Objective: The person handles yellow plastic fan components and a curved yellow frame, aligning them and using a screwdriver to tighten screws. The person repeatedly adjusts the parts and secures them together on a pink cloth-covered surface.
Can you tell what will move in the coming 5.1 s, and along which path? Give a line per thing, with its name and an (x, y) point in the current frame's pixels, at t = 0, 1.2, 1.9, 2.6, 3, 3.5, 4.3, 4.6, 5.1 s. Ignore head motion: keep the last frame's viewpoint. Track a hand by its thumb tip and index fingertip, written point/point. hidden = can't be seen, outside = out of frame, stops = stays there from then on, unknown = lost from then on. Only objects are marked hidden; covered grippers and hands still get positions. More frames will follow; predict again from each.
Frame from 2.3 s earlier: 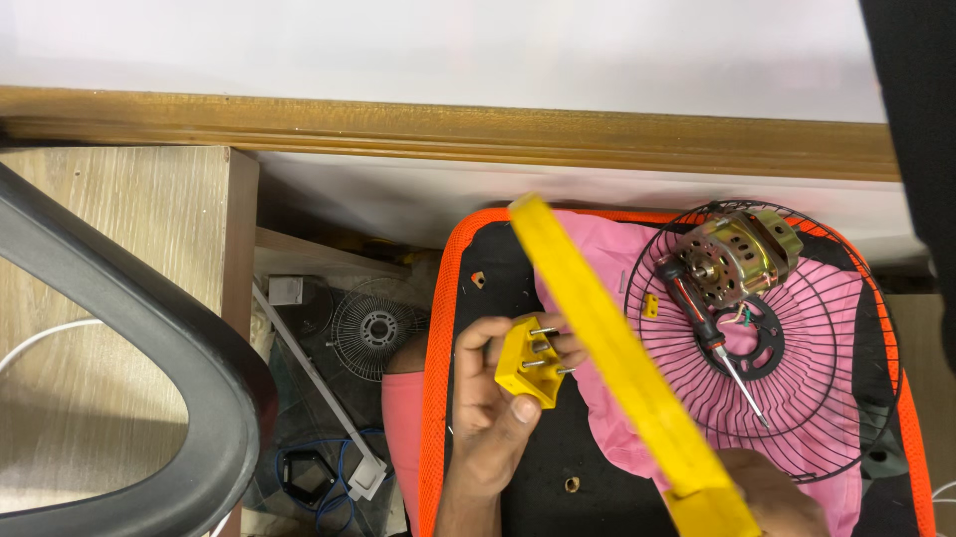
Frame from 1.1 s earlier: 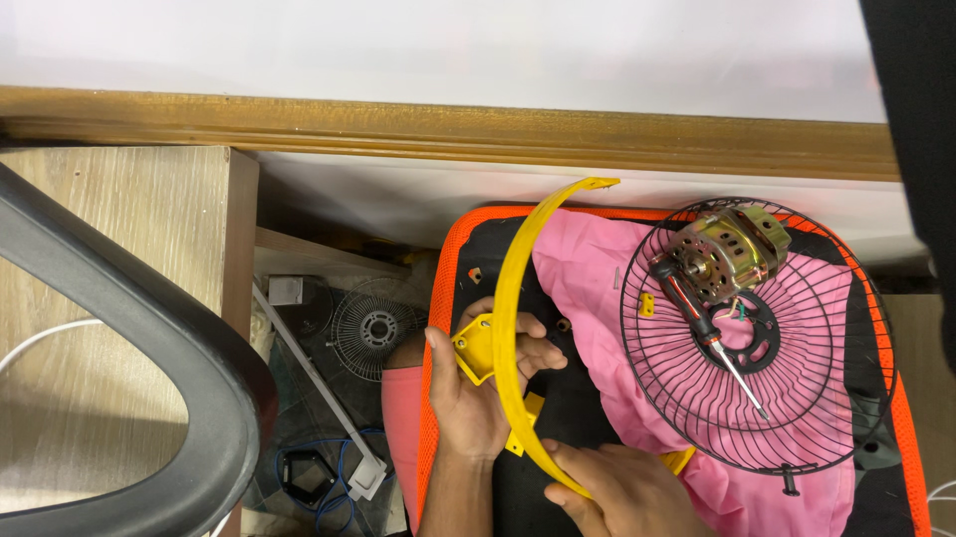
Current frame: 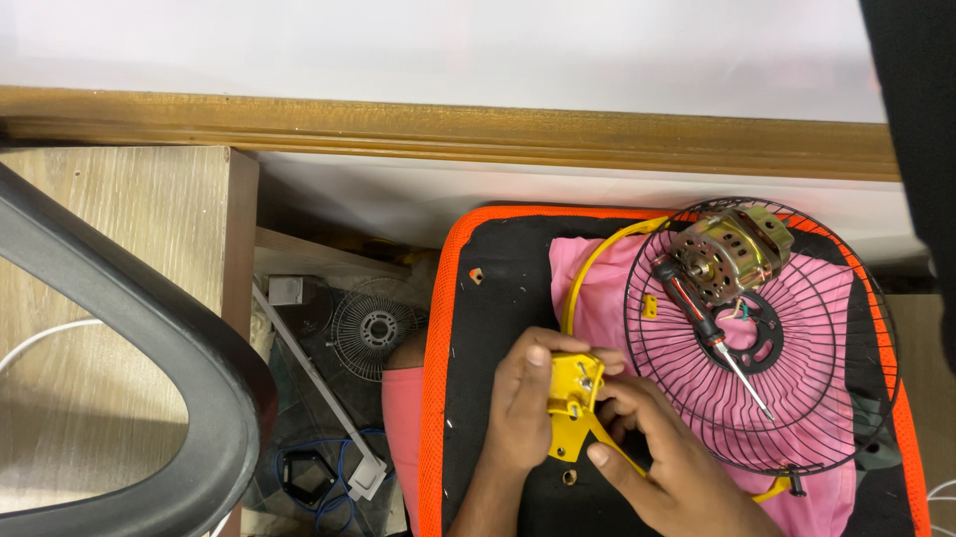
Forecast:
yellow plastic mounting bracket with screws: (575, 383) (650, 325) (653, 348) (661, 350) (653, 343) (644, 333) (655, 342) (658, 346) (650, 350)
curved yellow plastic frame: (586, 418) (578, 385) (579, 391) (578, 389) (579, 388) (576, 384) (580, 393) stops
left hand: (535, 342)/(582, 346) (683, 365)/(634, 285) (694, 393)/(650, 307) (690, 404)/(655, 318) (684, 387)/(647, 312) (673, 373)/(634, 307) (692, 384)/(647, 314) (698, 388)/(649, 314) (688, 385)/(646, 313)
right hand: (590, 454)/(591, 390) (689, 291)/(650, 305) (696, 333)/(656, 321) (708, 350)/(676, 340) (686, 359)/(679, 338) (681, 364)/(671, 333) (697, 350)/(669, 338) (701, 356)/(667, 335) (681, 367)/(660, 331)

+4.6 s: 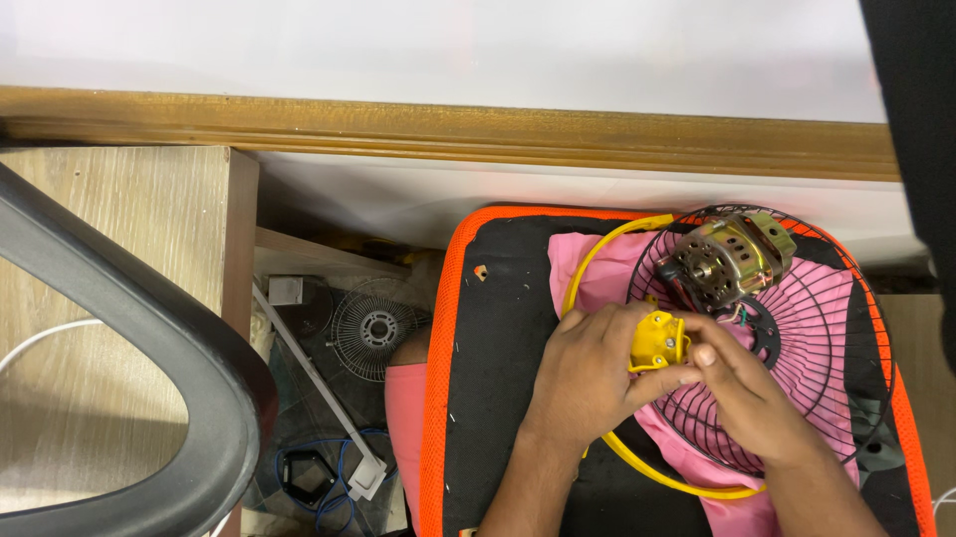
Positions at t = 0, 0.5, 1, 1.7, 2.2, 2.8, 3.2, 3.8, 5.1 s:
yellow plastic mounting bracket with screws: (657, 342) (649, 346) (641, 335) (645, 339) (649, 342) (652, 338) (645, 332) (651, 342) (639, 326)
left hand: (697, 382)/(648, 309) (687, 380)/(645, 309) (676, 366)/(639, 303) (682, 373)/(643, 304) (685, 379)/(646, 307) (692, 368)/(646, 306) (683, 364)/(638, 302) (691, 373)/(646, 309) (675, 347)/(634, 296)
right hand: (700, 352)/(666, 331) (680, 363)/(659, 327) (666, 361)/(654, 328) (661, 376)/(648, 332) (662, 387)/(650, 335) (663, 380)/(668, 342) (676, 373)/(684, 360) (670, 384)/(662, 337) (654, 359)/(651, 327)

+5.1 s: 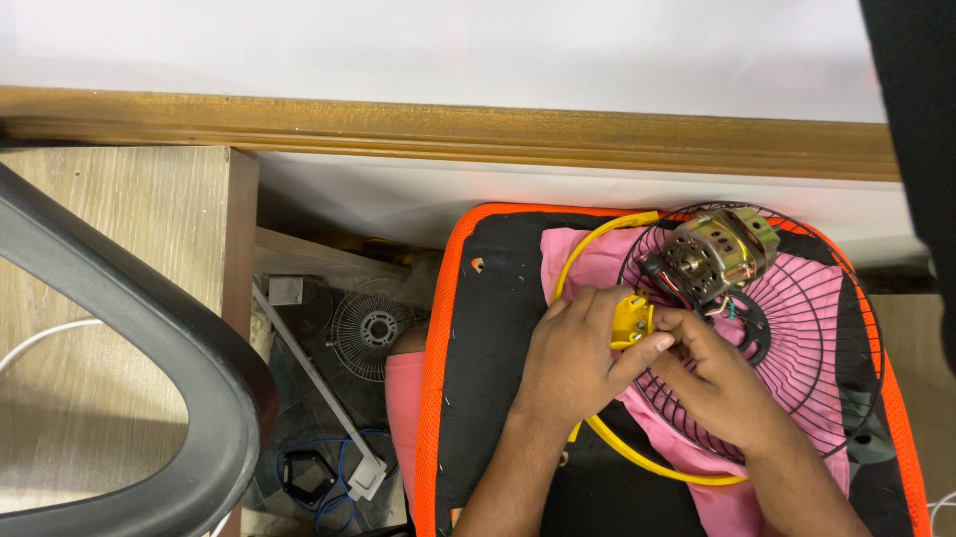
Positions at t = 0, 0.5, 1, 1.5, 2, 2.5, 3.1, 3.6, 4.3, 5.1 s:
yellow plastic mounting bracket with screws: (633, 322) (635, 325) (635, 329) (641, 337) (645, 345) (650, 357) (654, 361) (658, 364) (661, 367) (665, 379)
curved yellow plastic frame: (569, 377) (570, 377) (572, 381) (575, 386) (577, 390) (579, 398) stops
left hand: (668, 342)/(627, 292) (668, 348)/(630, 298) (668, 351)/(631, 301) (672, 361)/(636, 306) (683, 376)/(638, 311) (687, 394)/(642, 319) (689, 408)/(652, 322) (690, 402)/(651, 324) (685, 405)/(660, 325) (677, 416)/(674, 337)
right hand: (648, 355)/(646, 323) (643, 365)/(644, 331) (648, 366)/(639, 328) (656, 376)/(655, 326) (659, 387)/(655, 346) (661, 394)/(646, 347) (663, 397)/(665, 339) (672, 402)/(660, 347) (708, 368)/(688, 334) (686, 374)/(668, 347)

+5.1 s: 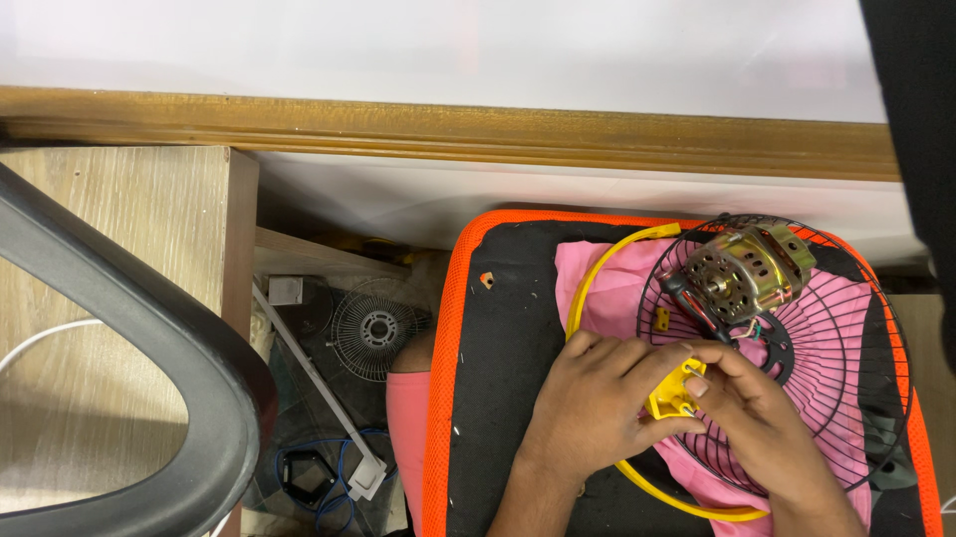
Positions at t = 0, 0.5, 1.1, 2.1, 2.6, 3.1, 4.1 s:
right hand: (696, 383)/(677, 356) (695, 384)/(671, 359) (694, 385)/(684, 345) (692, 387)/(691, 332) (690, 384)/(684, 334) (690, 385)/(669, 361) (669, 417)/(679, 338)

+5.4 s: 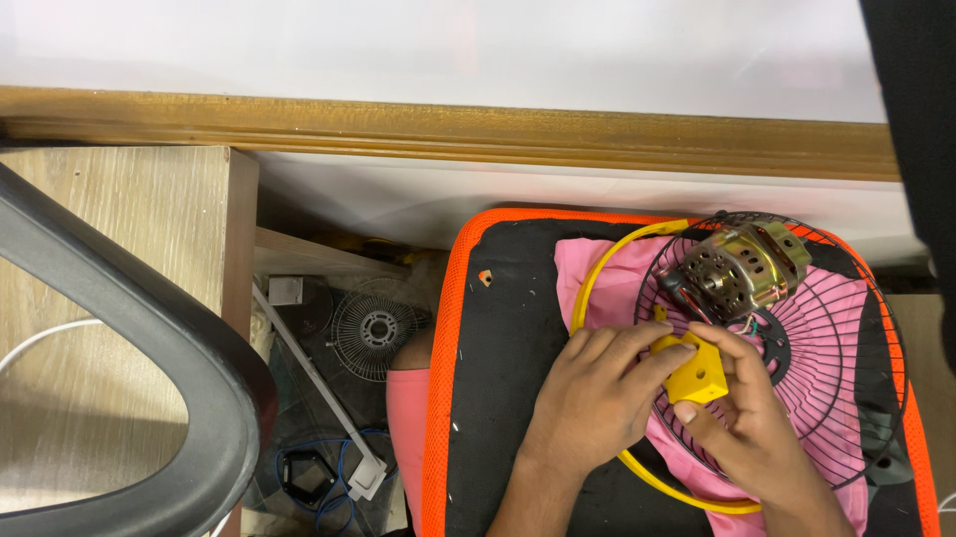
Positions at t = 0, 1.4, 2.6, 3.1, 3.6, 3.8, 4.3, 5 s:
yellow plastic mounting bracket with screws: (695, 370) (674, 355) (696, 401) (692, 380) (714, 395) (688, 386) (692, 345) (670, 372)
left hand: (657, 383)/(684, 347) (680, 381)/(660, 344) (692, 395)/(677, 355) (688, 385)/(675, 354) (685, 388)/(671, 356) (685, 384)/(671, 353) (672, 370)/(659, 339) (667, 361)/(655, 336)
right hand: (678, 405)/(697, 330) (689, 426)/(671, 399) (776, 423)/(685, 359) (778, 446)/(699, 404) (757, 413)/(682, 358) (787, 416)/(692, 368) (742, 399)/(669, 383) (738, 397)/(675, 370)

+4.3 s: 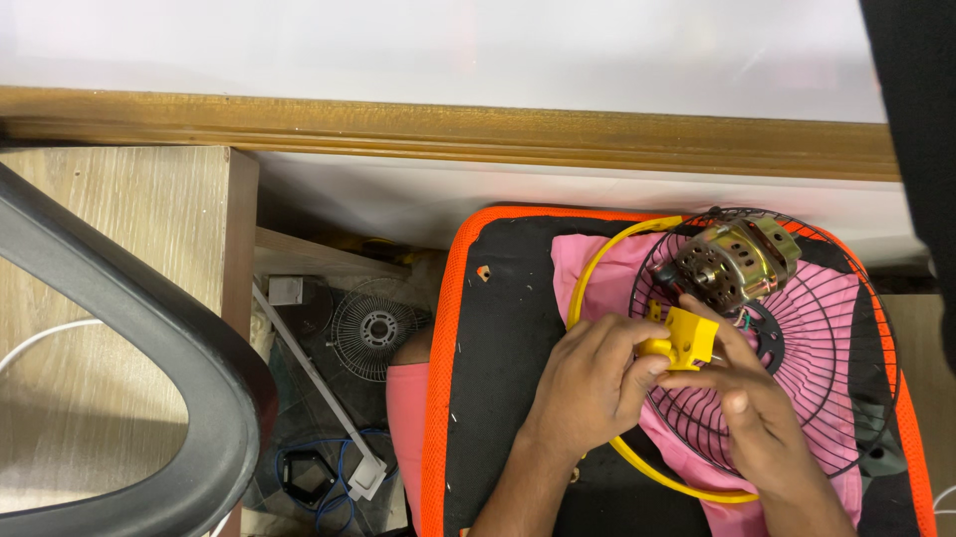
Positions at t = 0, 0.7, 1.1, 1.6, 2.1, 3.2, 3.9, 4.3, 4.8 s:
yellow plastic mounting bracket with screws: (689, 339) (667, 365) (677, 357) (702, 359) (688, 384) (673, 377) (674, 359) (675, 359) (687, 359)
left hand: (669, 363)/(656, 333) (664, 354)/(652, 330) (669, 360)/(660, 336) (672, 358)/(667, 336) (673, 361)/(663, 334) (671, 364)/(647, 351) (681, 368)/(645, 361) (680, 370)/(648, 360) (688, 380)/(649, 361)
right hand: (738, 392)/(667, 377) (734, 389)/(673, 364) (720, 410)/(671, 390) (714, 401)/(677, 332) (718, 416)/(687, 331) (657, 416)/(676, 348) (665, 401)/(670, 328) (665, 402)/(669, 328) (662, 403)/(684, 329)

